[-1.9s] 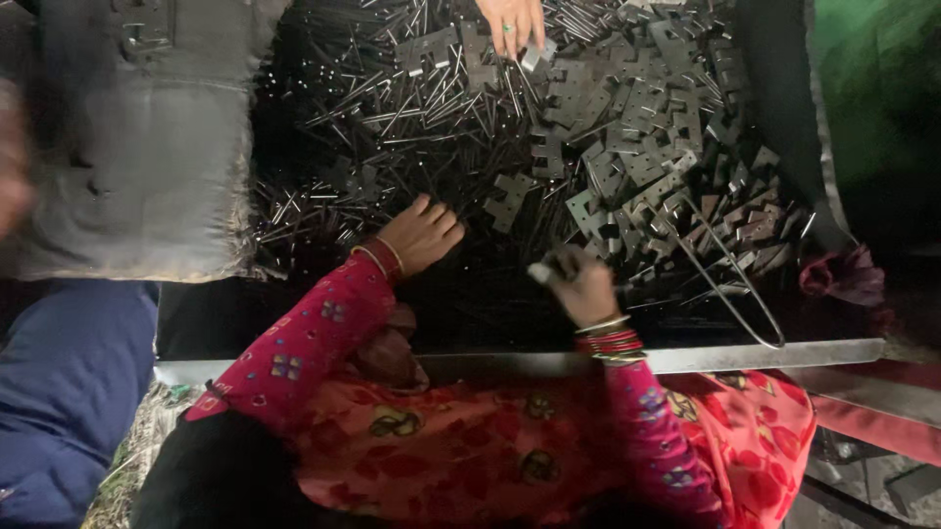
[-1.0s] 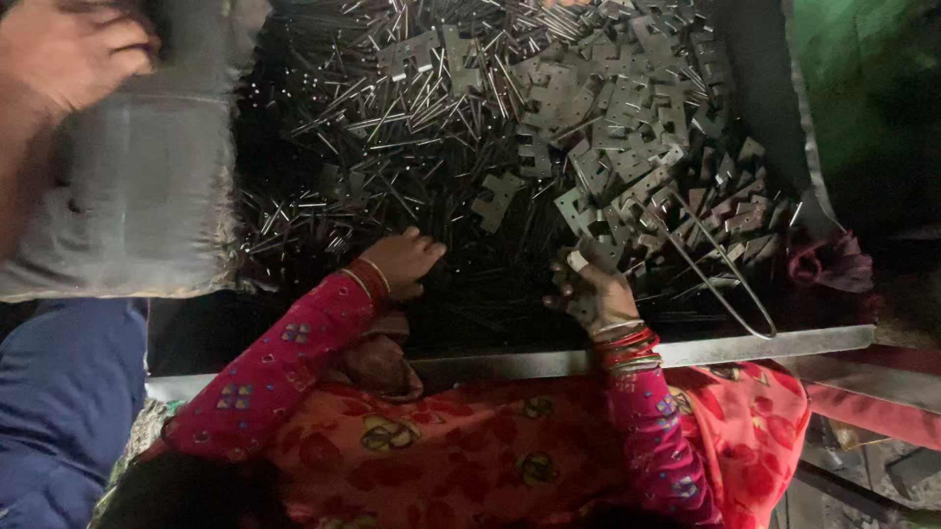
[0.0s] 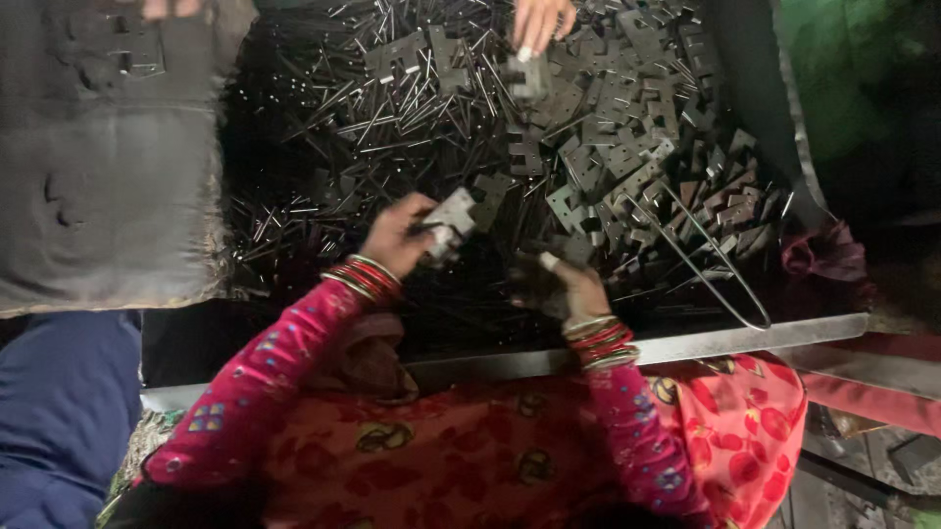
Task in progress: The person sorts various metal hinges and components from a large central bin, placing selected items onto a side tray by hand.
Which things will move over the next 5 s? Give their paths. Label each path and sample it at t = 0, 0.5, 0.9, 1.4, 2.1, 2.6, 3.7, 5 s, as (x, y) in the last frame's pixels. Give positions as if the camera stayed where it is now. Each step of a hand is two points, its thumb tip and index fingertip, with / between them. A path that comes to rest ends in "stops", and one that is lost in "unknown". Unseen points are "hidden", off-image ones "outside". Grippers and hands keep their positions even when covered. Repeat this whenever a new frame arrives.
steel hinge: (450, 219) (426, 217) (66, 167) (31, 178) (31, 178) hidden hidden hidden
steel hinge: hidden hidden hidden hidden (652, 264) (399, 239) (59, 198) (94, 183)
left hand: (447, 240)/(444, 221) (415, 235)/(422, 209) (137, 184)/(109, 172) (339, 176)/(329, 165) (352, 184)/(354, 175) (419, 234)/(417, 212) (81, 198)/(51, 187) (465, 186)/(467, 172)
right hand: (550, 261)/(535, 251) (540, 264)/(543, 235) (575, 264)/(563, 248) (573, 269)/(565, 265) (683, 236)/(668, 210) (542, 262)/(546, 250) (558, 299)/(586, 284) (532, 324)/(544, 273)

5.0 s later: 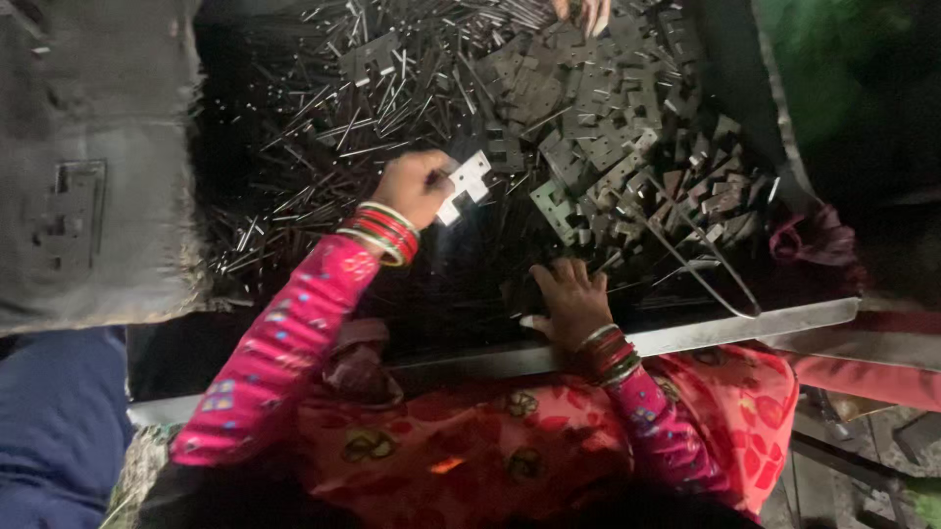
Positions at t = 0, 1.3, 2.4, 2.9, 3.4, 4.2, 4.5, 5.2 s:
notched steel hinge leaf: (463, 184) (377, 180) (80, 188) (76, 195) stops
left hand: (450, 185)/(452, 170) (370, 173)/(375, 164) (64, 189)/(36, 169) (304, 354)/(311, 338) (247, 352)/(270, 395) (269, 330)/(293, 313) (203, 393)/(247, 401) (246, 334)/(246, 323)
right hand: (526, 322)/(536, 270) (493, 219)/(482, 210) (461, 321)/(471, 289) (470, 316)/(481, 291) (474, 305)/(484, 284) (482, 295)/(487, 278) (487, 293)/(493, 277) (476, 298)/(483, 285)

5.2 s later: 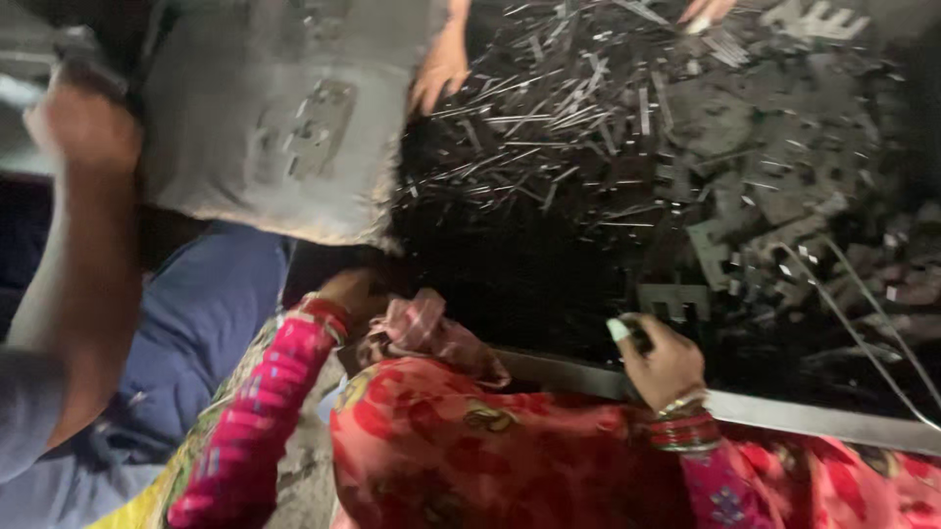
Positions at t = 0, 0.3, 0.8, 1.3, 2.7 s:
left hand: (383, 290)/(383, 280) (377, 306)/(369, 300) (466, 296)/(458, 284) (510, 302)/(503, 297) (451, 290)/(447, 265)

